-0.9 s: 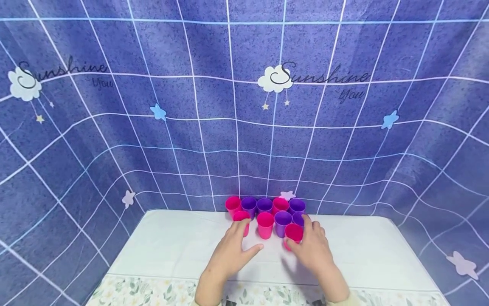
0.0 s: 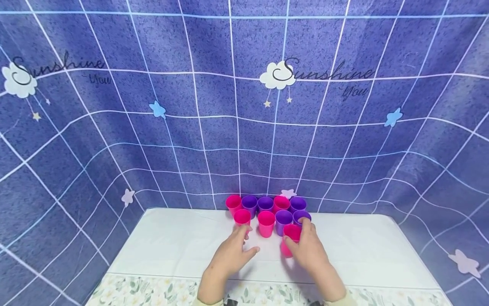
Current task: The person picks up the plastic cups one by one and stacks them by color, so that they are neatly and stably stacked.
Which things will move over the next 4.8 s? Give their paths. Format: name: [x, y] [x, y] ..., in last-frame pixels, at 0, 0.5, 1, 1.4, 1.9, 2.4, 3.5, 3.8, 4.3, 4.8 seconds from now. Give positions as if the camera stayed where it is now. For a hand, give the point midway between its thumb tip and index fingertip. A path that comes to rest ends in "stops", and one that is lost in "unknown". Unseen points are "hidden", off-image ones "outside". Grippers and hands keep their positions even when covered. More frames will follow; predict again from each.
pink plastic cup: [290, 240] [272, 242] [260, 245] [257, 246] [253, 247] [249, 246] [245, 243] stops
left hand: [250, 240] [255, 243] [254, 243] [254, 251] [249, 252] [245, 250] [243, 246] stops
right hand: [288, 229] [271, 233] [259, 240] [257, 243] [262, 243] [264, 235] [260, 218] stops

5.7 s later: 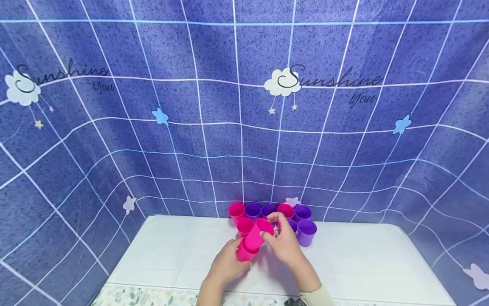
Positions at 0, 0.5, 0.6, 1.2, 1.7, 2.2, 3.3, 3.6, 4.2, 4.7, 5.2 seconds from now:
pink plastic cup: [246, 252] [246, 253] [246, 253] [246, 254] [245, 255] [242, 251] [235, 249] [237, 251] [240, 251] [244, 254] [248, 255]
pink plastic cup: [258, 233] [255, 237] [255, 238] [252, 241] [249, 244] [243, 241] [237, 239] [241, 241] [244, 243] [248, 246] [250, 248]
pink plastic cup: [244, 226] [244, 226] [244, 226] [244, 226] [244, 226] [244, 226] [258, 232] [264, 227] [262, 228] [259, 231] [256, 233]
left hand: [244, 252] [245, 252] [245, 252] [245, 251] [246, 250] [240, 249] [233, 247] [235, 250] [239, 251] [245, 252] [247, 252]
right hand: [259, 226] [253, 233] [252, 234] [248, 240] [244, 243] [249, 230] [254, 233] [263, 222] [263, 223] [259, 226] [254, 230]

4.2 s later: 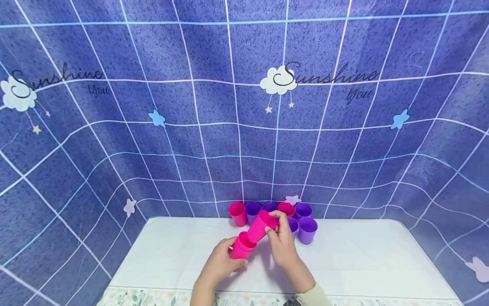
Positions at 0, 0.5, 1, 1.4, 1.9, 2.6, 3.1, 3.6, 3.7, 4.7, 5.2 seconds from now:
pink plastic cup: [241, 251] [245, 253] [249, 254] stops
pink plastic cup: [244, 242] [248, 245] [250, 247] [249, 249] [248, 249] [250, 246] [251, 246] stops
pink plastic cup: [261, 227] [259, 230] [256, 232] [252, 236] [250, 238] [250, 236] [252, 237] stops
left hand: [240, 251] [246, 251] [248, 251] [247, 249] [247, 250] [246, 250] [248, 250] stops
right hand: [263, 222] [259, 225] [254, 229] [250, 233] [247, 236] [267, 219] [275, 216] [274, 221] [274, 221] [277, 220] [279, 218]

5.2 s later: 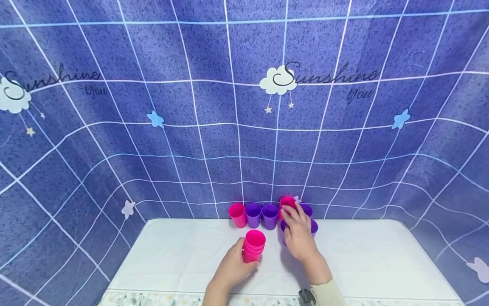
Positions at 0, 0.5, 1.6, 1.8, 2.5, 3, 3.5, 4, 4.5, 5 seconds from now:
pink plastic cup: [251, 256] [253, 256] [247, 252] [246, 250] [244, 250] [244, 250] [244, 251] [243, 251] [238, 253] [231, 256]
pink plastic cup: [253, 250] [256, 250] [251, 244] [250, 242] [247, 242] [247, 242] [246, 243] [244, 245] [239, 248] [231, 251]
pink plastic cup: [255, 241] [260, 240] [256, 235] [253, 233] [249, 236] [249, 236] [248, 237] [246, 239] [240, 244] [231, 247]
pink plastic cup: [286, 206] [288, 201] [273, 205] [266, 209] [256, 217] [253, 219] [250, 224] [246, 229] [241, 234] [231, 237]
left hand: [250, 254] [252, 253] [246, 249] [244, 247] [242, 246] [241, 246] [241, 245] [241, 245] [237, 248] [230, 250]
right hand: [280, 219] [283, 213] [276, 213] [271, 216] [260, 222] [257, 226] [253, 232] [249, 237] [248, 236] [247, 228]

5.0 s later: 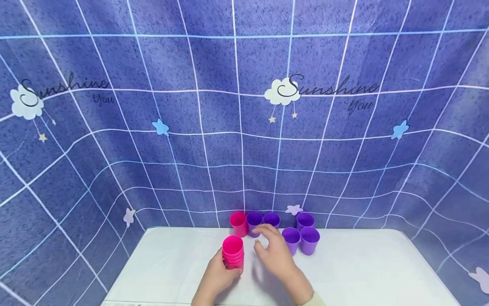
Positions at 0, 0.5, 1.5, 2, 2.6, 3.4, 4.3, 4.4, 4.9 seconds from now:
pink plastic cup: [233, 264] [235, 269] [230, 279] [230, 276] stops
pink plastic cup: [233, 259] [234, 261] [230, 272] [230, 268] [232, 269] stops
pink plastic cup: [233, 255] [233, 257] [229, 266] [229, 254] [232, 255] [236, 255] [240, 257] stops
pink plastic cup: [233, 245] [232, 248] [228, 256] [229, 251] [232, 253] [237, 253] [240, 255] stops
pink plastic cup: [238, 224] [239, 223] [232, 225] [232, 223] [241, 222] [251, 221] [256, 224] [257, 224] [262, 224]
left hand: [232, 259] [231, 264] [224, 273] stops
right hand: [250, 236] [237, 222] [224, 222] [225, 218] [234, 219] [245, 220] [251, 223] [252, 223] [257, 223]

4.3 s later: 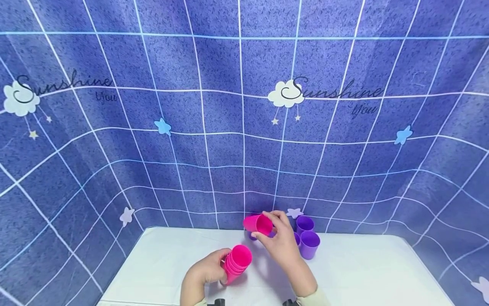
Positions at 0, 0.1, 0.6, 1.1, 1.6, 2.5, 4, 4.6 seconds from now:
pink plastic cup: [241, 255] [242, 255] [244, 253] [245, 253] [246, 251] [250, 251] stops
pink plastic cup: [258, 224] [258, 224] [264, 224] [267, 225] [266, 227] [266, 231] [262, 240] [261, 241]
right hand: [252, 223] [253, 223] [258, 223] [262, 223] [263, 223] [265, 225] [260, 233] [255, 236]

